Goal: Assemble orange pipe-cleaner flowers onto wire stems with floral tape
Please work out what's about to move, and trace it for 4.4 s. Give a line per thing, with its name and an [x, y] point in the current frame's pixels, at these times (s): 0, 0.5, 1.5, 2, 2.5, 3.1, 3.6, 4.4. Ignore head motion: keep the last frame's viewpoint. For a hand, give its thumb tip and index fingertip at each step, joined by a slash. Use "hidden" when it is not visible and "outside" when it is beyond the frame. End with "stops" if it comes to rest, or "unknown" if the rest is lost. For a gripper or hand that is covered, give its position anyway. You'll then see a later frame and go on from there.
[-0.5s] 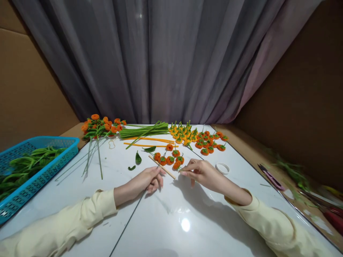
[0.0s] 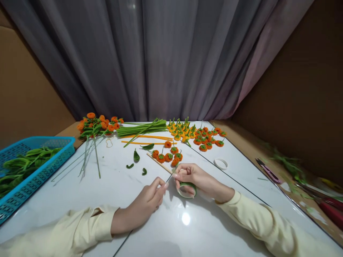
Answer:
dark green wire stem: [141, 216] [147, 218] [143, 223] [142, 224] [141, 224] [139, 225] [138, 222] [132, 219]
left hand: [168, 184]/[163, 194] [175, 183]/[171, 181] [166, 190]/[175, 174] [164, 190]/[173, 174] [164, 189]/[173, 175] [164, 189]/[174, 176] [170, 185]/[172, 179] [171, 177]/[173, 178]
right hand: [174, 175]/[178, 181] [170, 176]/[172, 178] [172, 182]/[173, 186] [172, 180]/[168, 181] [171, 179]/[169, 182] [170, 179]/[169, 180] [171, 177]/[175, 174] [171, 175]/[174, 178]

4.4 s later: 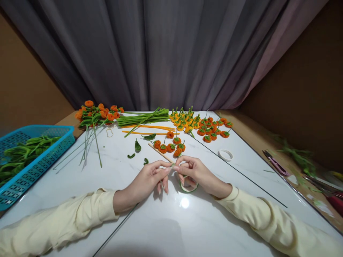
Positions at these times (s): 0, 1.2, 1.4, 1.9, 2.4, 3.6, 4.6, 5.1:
left hand: [173, 168]/[176, 168] [169, 167]/[173, 166] [170, 168]/[173, 167] [167, 168]/[172, 165] [168, 167]/[173, 164] [167, 168]/[171, 160] [166, 175]/[170, 164] [166, 173]/[174, 163]
right hand: [174, 166]/[177, 169] [174, 166]/[170, 167] [175, 166]/[171, 167] [173, 165]/[172, 167] [173, 165]/[168, 167] [172, 165]/[169, 168] [170, 165]/[168, 171] [171, 164]/[166, 168]

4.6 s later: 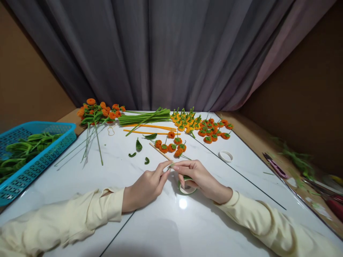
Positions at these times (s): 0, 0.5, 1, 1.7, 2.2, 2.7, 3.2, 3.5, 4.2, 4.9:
left hand: [168, 174]/[172, 164] [168, 172]/[176, 163] [169, 172]/[176, 165] [172, 167]/[176, 166] [170, 166]/[176, 167] [171, 166]/[176, 168] [170, 167]/[176, 168] [169, 168]/[176, 168] [168, 169]/[173, 173] [168, 170]/[175, 169]
right hand: [173, 165]/[170, 171] [174, 164]/[168, 168] [174, 164]/[172, 167] [175, 164]/[176, 168] [174, 164]/[178, 167] [176, 163]/[176, 163] [177, 164]/[176, 166] [176, 163]/[176, 167] [175, 164]/[174, 167] [174, 164]/[170, 164]

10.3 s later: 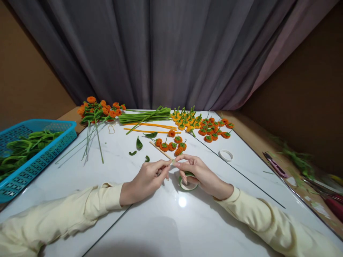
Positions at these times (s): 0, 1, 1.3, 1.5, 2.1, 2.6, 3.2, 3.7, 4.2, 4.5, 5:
left hand: [170, 167]/[175, 167] [169, 167]/[174, 169] [171, 166]/[173, 169] [172, 166]/[172, 169] [172, 166]/[173, 167] [174, 167]/[169, 171] [175, 164]/[173, 168] [174, 162]/[176, 164] [175, 161]/[173, 163] [177, 159]/[173, 164] [177, 166]/[167, 165]
right hand: [174, 162]/[174, 163] [175, 161]/[175, 164] [175, 161]/[174, 163] [174, 161]/[175, 162] [174, 163]/[176, 163] [173, 164]/[176, 164] [175, 162]/[177, 165] [175, 161]/[180, 164] [175, 161]/[169, 158] [175, 161]/[169, 157] [176, 160]/[172, 160]

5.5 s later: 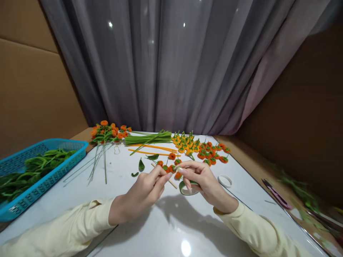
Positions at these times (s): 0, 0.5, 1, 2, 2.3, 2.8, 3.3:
dark green wire stem: [129, 214] [147, 196] [149, 195] [140, 201] [140, 201] [144, 198] [147, 198]
green floral tape roll: [189, 187] [192, 160] [193, 160] [188, 157] [186, 159] [189, 158] [197, 156]
left hand: [168, 175]/[165, 184] [181, 148]/[175, 159] [176, 154]/[186, 140] [186, 157]/[176, 154] [179, 152]/[179, 160] [175, 143]/[176, 153] [177, 155]/[180, 154]
right hand: [179, 168]/[175, 170] [186, 140]/[179, 140] [186, 138]/[181, 141] [183, 137]/[179, 144] [187, 134]/[177, 140] [189, 135]/[180, 141] [187, 134]/[180, 130]

